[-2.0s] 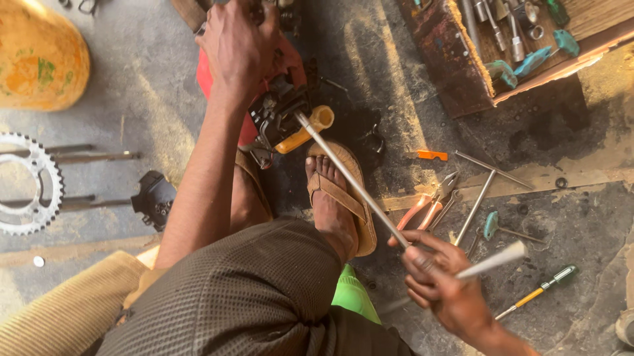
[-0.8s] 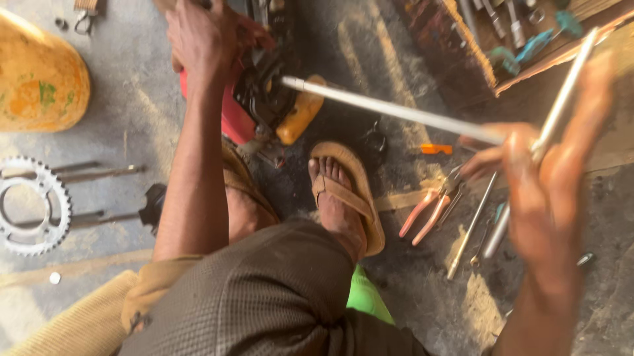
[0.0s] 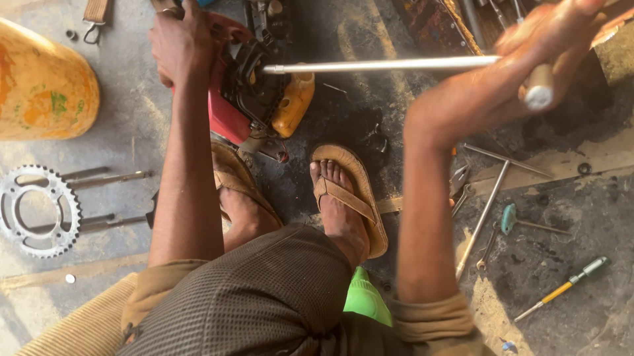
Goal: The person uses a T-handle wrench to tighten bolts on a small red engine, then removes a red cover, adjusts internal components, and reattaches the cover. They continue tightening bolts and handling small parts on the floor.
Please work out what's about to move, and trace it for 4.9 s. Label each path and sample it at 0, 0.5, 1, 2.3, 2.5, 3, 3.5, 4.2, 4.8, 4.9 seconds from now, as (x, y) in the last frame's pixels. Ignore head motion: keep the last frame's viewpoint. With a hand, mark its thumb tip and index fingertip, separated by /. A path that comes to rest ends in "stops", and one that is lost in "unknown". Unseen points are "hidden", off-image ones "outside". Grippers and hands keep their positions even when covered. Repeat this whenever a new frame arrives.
long steel T-handle socket wrench: (426, 63) (399, 85) (407, 73) (391, 69) (393, 73) (425, 96) (402, 97) (381, 115) (393, 115) (389, 117)
small red engine: (246, 79) (241, 79) (242, 81) (227, 79) (228, 83) (229, 82) stops
left hand: outside/(187, 19) (186, 0)/(191, 18) outside/(187, 24) outside/(180, 15) outside/(180, 20) outside/(179, 20) outside/(188, 21) outside/(186, 18) (175, 0)/(188, 21) (181, 1)/(182, 23)
right hand: (510, 25)/outside (498, 47)/(516, 8) (540, 70)/(586, 72) (508, 49)/(465, 87) (497, 64)/(471, 62) (568, 105)/(496, 131) (570, 100)/(475, 130) (457, 133)/(467, 119) (483, 71)/(486, 47) (477, 46)/(469, 43)

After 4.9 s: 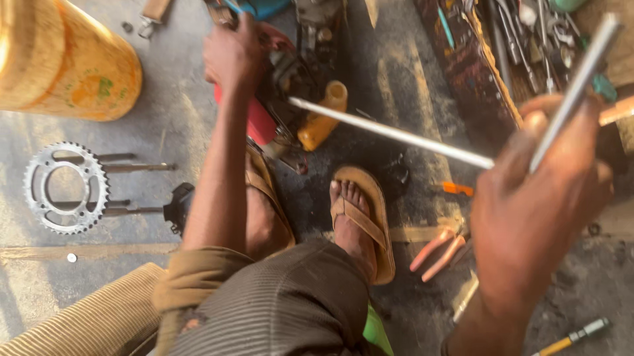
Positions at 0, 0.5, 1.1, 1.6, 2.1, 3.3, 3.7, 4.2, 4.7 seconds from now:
long steel T-handle socket wrench: (441, 148) (455, 108) (431, 128) (453, 83) (435, 100) (424, 94) (420, 120) (455, 146) (518, 298)
left hand: (245, 14)/(240, 34) (232, 15)/(237, 36) (227, 9)/(228, 31) (229, 8)/(228, 27) (233, 10)/(237, 28) (232, 15)/(234, 27) (235, 13)/(237, 28) (235, 18)/(243, 33) (271, 36)/(268, 52)
right hand: (540, 95)/(531, 92) (565, 55)/(570, 18) (514, 92)/(502, 68) (558, 80)/(555, 34) (539, 81)/(498, 101) (575, 105)/(535, 92) (540, 95)/(497, 132) (625, 140)/(550, 171) (537, 266)/(492, 278)

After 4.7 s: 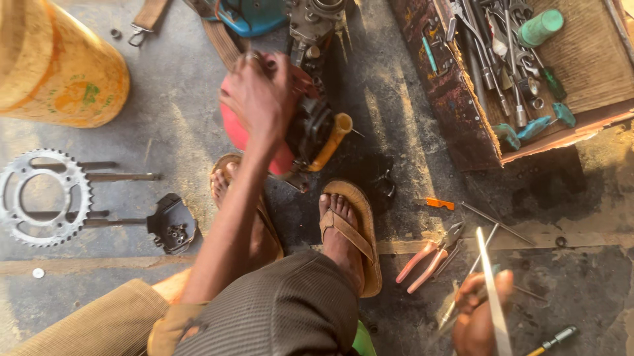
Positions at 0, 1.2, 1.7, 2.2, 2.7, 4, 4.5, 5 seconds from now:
long steel T-handle socket wrench: (495, 307) (432, 279) stops
small red engine: (277, 119) (293, 133) stops
black plastic air filter housing: (311, 129) (340, 164) stops
left hand: (276, 57)/(271, 71) (317, 101)/(286, 82) stops
right hand: (510, 278)/(471, 290) (310, 197)/(364, 136) (316, 183)/(353, 135) (316, 186)/(351, 138) (315, 186)/(349, 142) (359, 173)/(358, 165) (350, 163)/(347, 165) (354, 166)/(351, 165)

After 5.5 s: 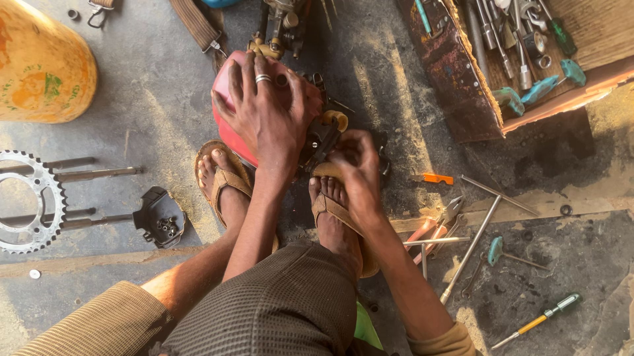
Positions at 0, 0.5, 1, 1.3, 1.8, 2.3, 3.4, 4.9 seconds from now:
left hand: (293, 77)/(255, 53) (291, 75)/(255, 51) (296, 77)/(270, 70) (297, 74)/(268, 60) (295, 75)/(262, 59) (297, 75)/(268, 62) (297, 75)/(264, 58) (300, 76)/(264, 55)
right hand: (332, 155)/(337, 141) (340, 146)/(348, 140) (337, 154)/(340, 143) (340, 154)/(339, 137) (346, 142)/(336, 141) (337, 149)/(331, 149) (339, 147)/(338, 142) (341, 157)/(329, 161)

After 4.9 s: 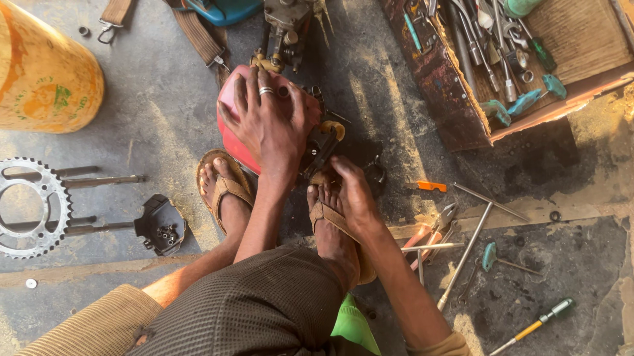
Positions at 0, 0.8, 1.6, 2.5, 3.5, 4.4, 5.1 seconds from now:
right hand: (335, 164)/(324, 168) (322, 166)/(314, 169) (334, 160)/(326, 173) (333, 159)/(320, 172) (325, 159)/(314, 167) (327, 162)/(319, 165) (327, 170)/(341, 150)

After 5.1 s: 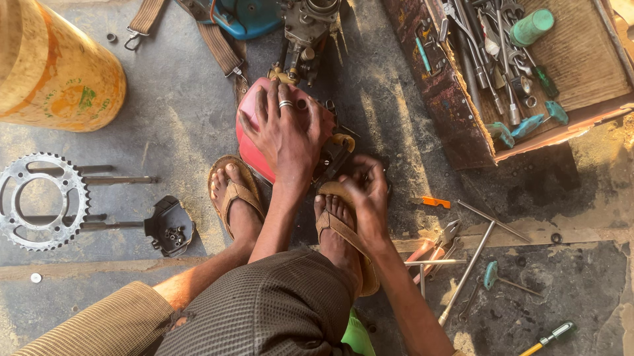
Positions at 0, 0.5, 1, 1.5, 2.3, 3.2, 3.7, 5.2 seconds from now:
black plastic air filter housing: (334, 160) (335, 162) (336, 163) (338, 163) (516, 272) (530, 285) stops
left hand: (312, 102)/(282, 85) (314, 102)/(280, 83) (324, 179)/(298, 106) (324, 177)/(298, 109) (330, 176)/(305, 104) (316, 168)/(286, 110) (316, 170)/(285, 109) (314, 190)/(286, 114)
right hand: (340, 183)/(353, 164) (311, 189)/(344, 139) (311, 192)/(349, 137) (313, 191)/(350, 140) (488, 280)/(530, 271) (527, 297)/(531, 289) (516, 298)/(526, 289) (382, 194)/(392, 182)

